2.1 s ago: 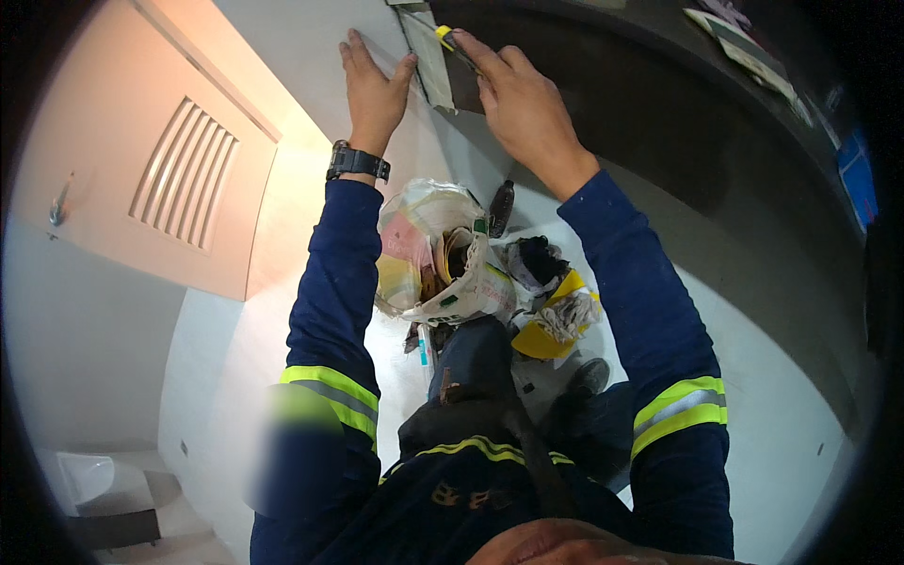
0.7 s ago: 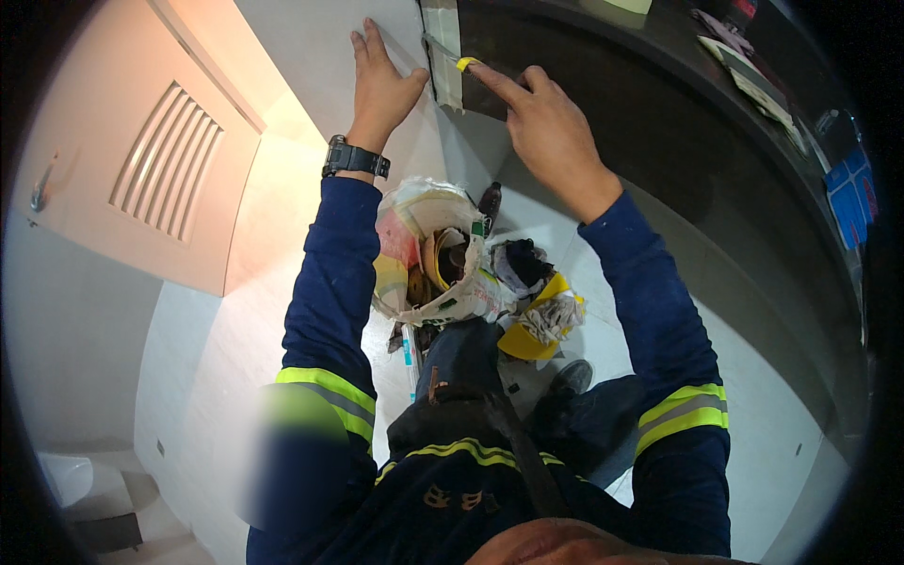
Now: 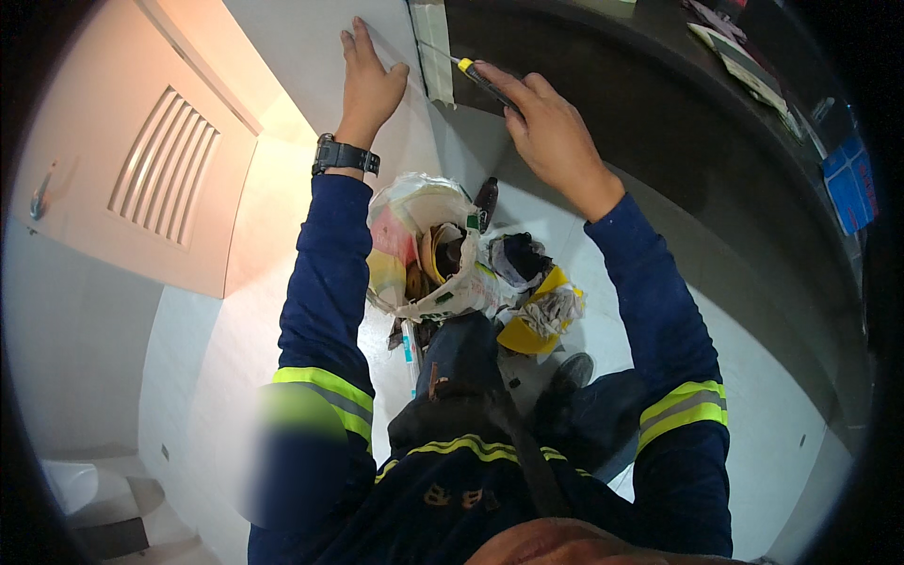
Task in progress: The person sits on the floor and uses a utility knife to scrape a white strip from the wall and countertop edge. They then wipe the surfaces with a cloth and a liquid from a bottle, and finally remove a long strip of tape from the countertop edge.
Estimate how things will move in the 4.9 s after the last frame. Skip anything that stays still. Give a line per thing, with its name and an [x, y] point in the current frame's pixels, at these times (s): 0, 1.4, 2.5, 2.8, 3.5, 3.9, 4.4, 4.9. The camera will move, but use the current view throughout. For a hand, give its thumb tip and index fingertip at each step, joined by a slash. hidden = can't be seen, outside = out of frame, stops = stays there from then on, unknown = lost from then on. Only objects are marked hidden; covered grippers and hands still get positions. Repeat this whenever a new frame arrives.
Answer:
putty knife with black and yellow handle: [466, 66] [459, 94] [436, 103] [442, 111] [434, 91] [447, 119] [453, 130] [449, 138]
right hand: [513, 115]/[484, 68] [499, 130]/[471, 98] [450, 145]/[441, 116] [455, 154]/[448, 121] [444, 141]/[437, 104] [455, 165]/[455, 130] [462, 173]/[461, 139] [458, 179]/[456, 147]

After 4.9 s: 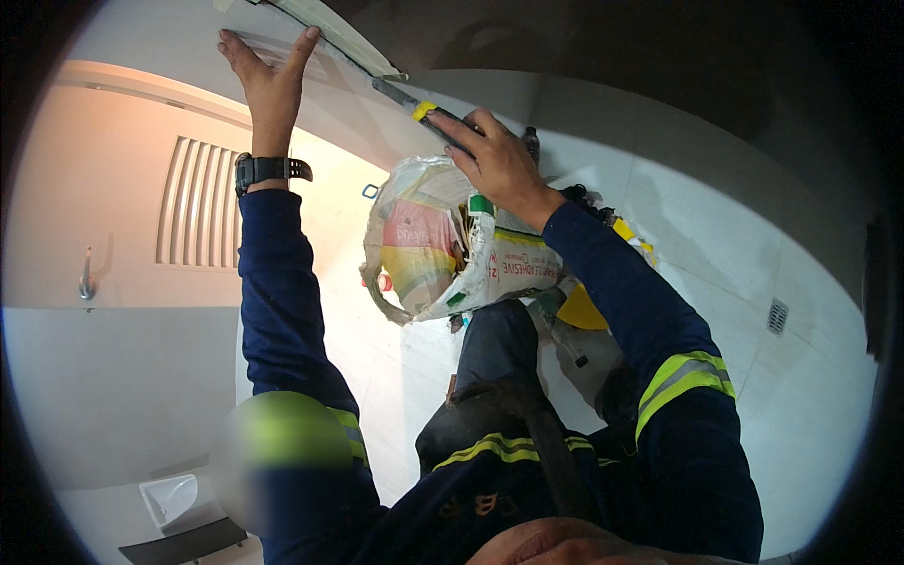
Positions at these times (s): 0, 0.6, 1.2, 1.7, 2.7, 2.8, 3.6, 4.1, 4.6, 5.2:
putty knife with black and yellow handle: [424, 110] [421, 111] [400, 103] [418, 106] [400, 96] [390, 87] [414, 103] [421, 111] [383, 81] [333, 40]
right hand: [452, 153]/[435, 117] [449, 153]/[431, 117] [430, 149]/[412, 114] [448, 151]/[432, 111] [430, 142]/[413, 101] [421, 134]/[406, 92] [441, 145]/[426, 105] [445, 151]/[431, 112] [412, 126]/[397, 84] [374, 86]/[358, 39]

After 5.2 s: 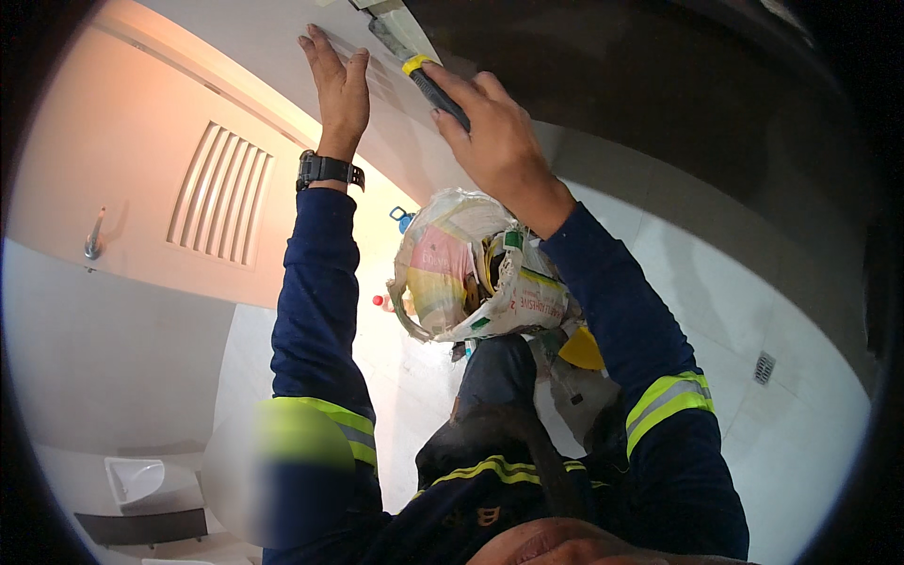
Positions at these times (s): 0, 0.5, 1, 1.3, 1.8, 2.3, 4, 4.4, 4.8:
putty knife with black and yellow handle: [414, 65] [421, 71] [407, 51] [427, 61] [473, 119] [595, 221] [596, 224] [591, 223] [592, 230]
strip of white masking tape: [414, 34] [414, 34] [414, 34] [414, 34] [414, 34] [414, 34] [420, 71] [421, 63] [423, 63]
left hand: [365, 50]/[310, 28] [370, 54]/[309, 28] [371, 54]/[309, 27] [369, 52]/[311, 27] [375, 57]/[312, 22] [442, 114]/[461, 108] [431, 117]/[439, 118] [436, 111]/[446, 112] [435, 110]/[441, 112]
right hand: [441, 117]/[436, 70] [445, 120]/[440, 74] [441, 105]/[432, 59] [466, 111]/[453, 64] [509, 148]/[494, 110] [621, 263]/[616, 222] [629, 273]/[622, 228] [626, 276]/[618, 234] [628, 282]/[619, 236]

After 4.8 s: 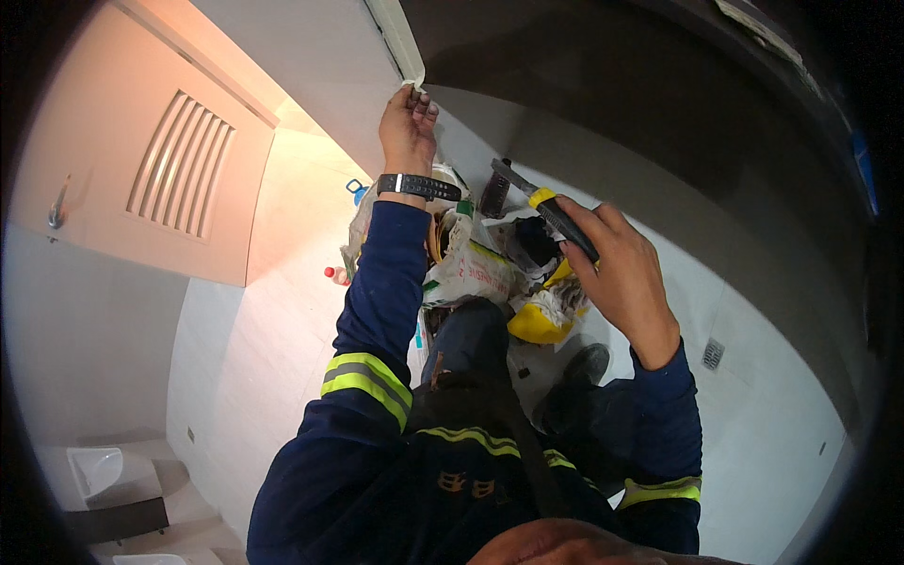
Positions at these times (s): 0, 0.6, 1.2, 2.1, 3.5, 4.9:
putty knife with black and yellow handle: [542, 199] [541, 190] outside outside [545, 184] [425, 95]
strip of white masking tape: [401, 40] [396, 45] [415, 33] [392, 42] [429, 290] [278, 89]
left hand: [405, 86]/[410, 88] [399, 82]/[402, 85] [426, 69]/[429, 78] [414, 73]/[418, 82] [453, 204]/[443, 211] [342, 44]/[293, 39]
right hand: [575, 248]/[568, 206] [571, 241]/[564, 197] [465, 14]/outside [459, 8]/outside [563, 242]/[571, 188] [437, 140]/[439, 104]

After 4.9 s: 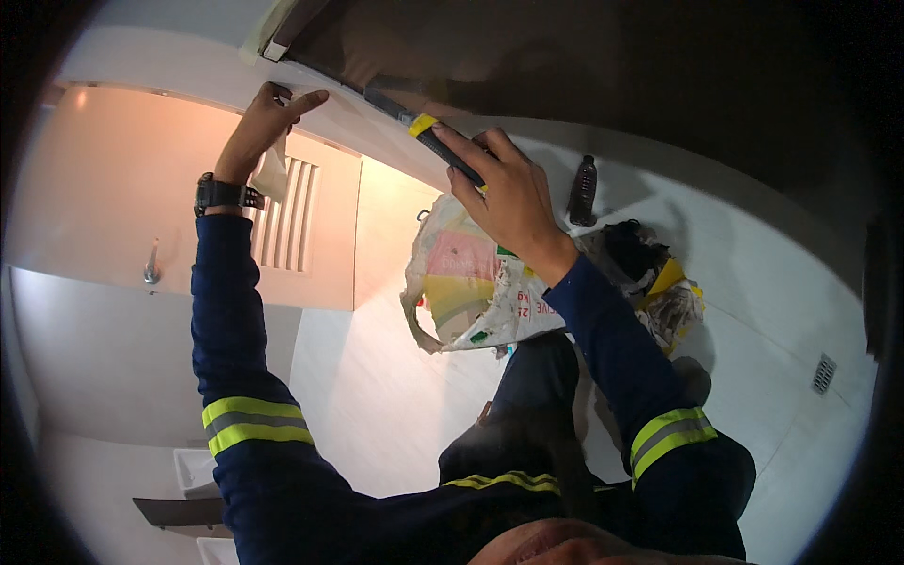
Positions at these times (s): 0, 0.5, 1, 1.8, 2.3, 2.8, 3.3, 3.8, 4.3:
putty knife with black and yellow handle: [422, 126] [389, 107] [381, 104] [338, 82] [380, 107] [393, 79] [380, 73] [371, 59] [372, 76]
strip of white masking tape: [271, 169] [295, 153] [303, 153] [293, 150] [303, 152] [368, 127] [379, 136] [378, 133] [371, 139]
left hand: [329, 95]/[293, 99] [337, 96]/[293, 87] [340, 97]/[293, 90] [327, 96]/[291, 94] [332, 93]/[297, 86] [367, 76]/[313, 68] [358, 76]/[320, 80] stops
right hand: [455, 172]/[441, 131] [425, 153]/[412, 115] [415, 141]/[401, 103] [377, 119]/[361, 88] [416, 142]/[399, 106] [448, 102]/[424, 63] [430, 86]/[407, 54] [424, 77]/[393, 44] [433, 99]/[395, 68]

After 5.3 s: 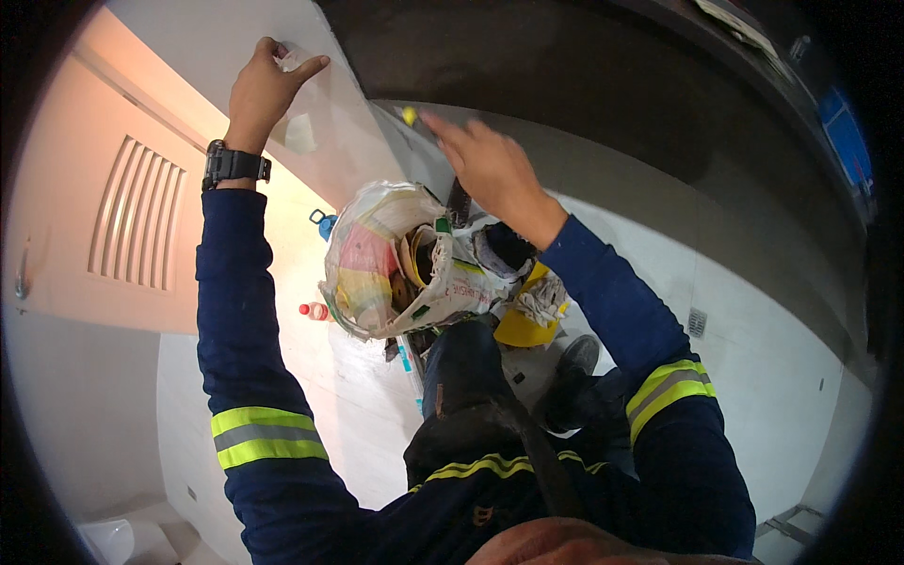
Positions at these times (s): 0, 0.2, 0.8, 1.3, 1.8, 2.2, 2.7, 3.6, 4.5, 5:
putty knife with black and yellow handle: [410, 116] [424, 130] [505, 198] [559, 292] [571, 298] [578, 298] [578, 298] [569, 301] [572, 305] [596, 303]
strip of white masking tape: [298, 127] [296, 128] [302, 135] [549, 294] [544, 321] [569, 283] [600, 288] [510, 264] [532, 267] [552, 279]
yellow sheet: [524, 326] [524, 326] [524, 326] [524, 326] [524, 326] [524, 326] [524, 326] [524, 326] [551, 298] [586, 299]
crumpled white rag: [544, 298] [544, 298] [544, 298] [544, 298] [544, 298] [544, 298] [544, 298] [544, 298] [565, 266] [596, 264]
left hand: [326, 59]/[279, 52] [325, 60]/[279, 51] [336, 64]/[288, 59] [540, 272]/[549, 253] [542, 294]/[546, 289] [565, 291]/[563, 278] [578, 280]/[583, 275] [524, 261]/[512, 255] [526, 275]/[520, 264] [554, 290]/[546, 285]
right hand: [448, 147]/[430, 114] [462, 164]/[443, 131] [534, 213]/[523, 198] [567, 312]/[570, 292] [573, 314]/[584, 297] [594, 305]/[598, 297] [607, 308]/[610, 298] [572, 324]/[581, 303] [568, 308]/[567, 311] [608, 316]/[610, 303]

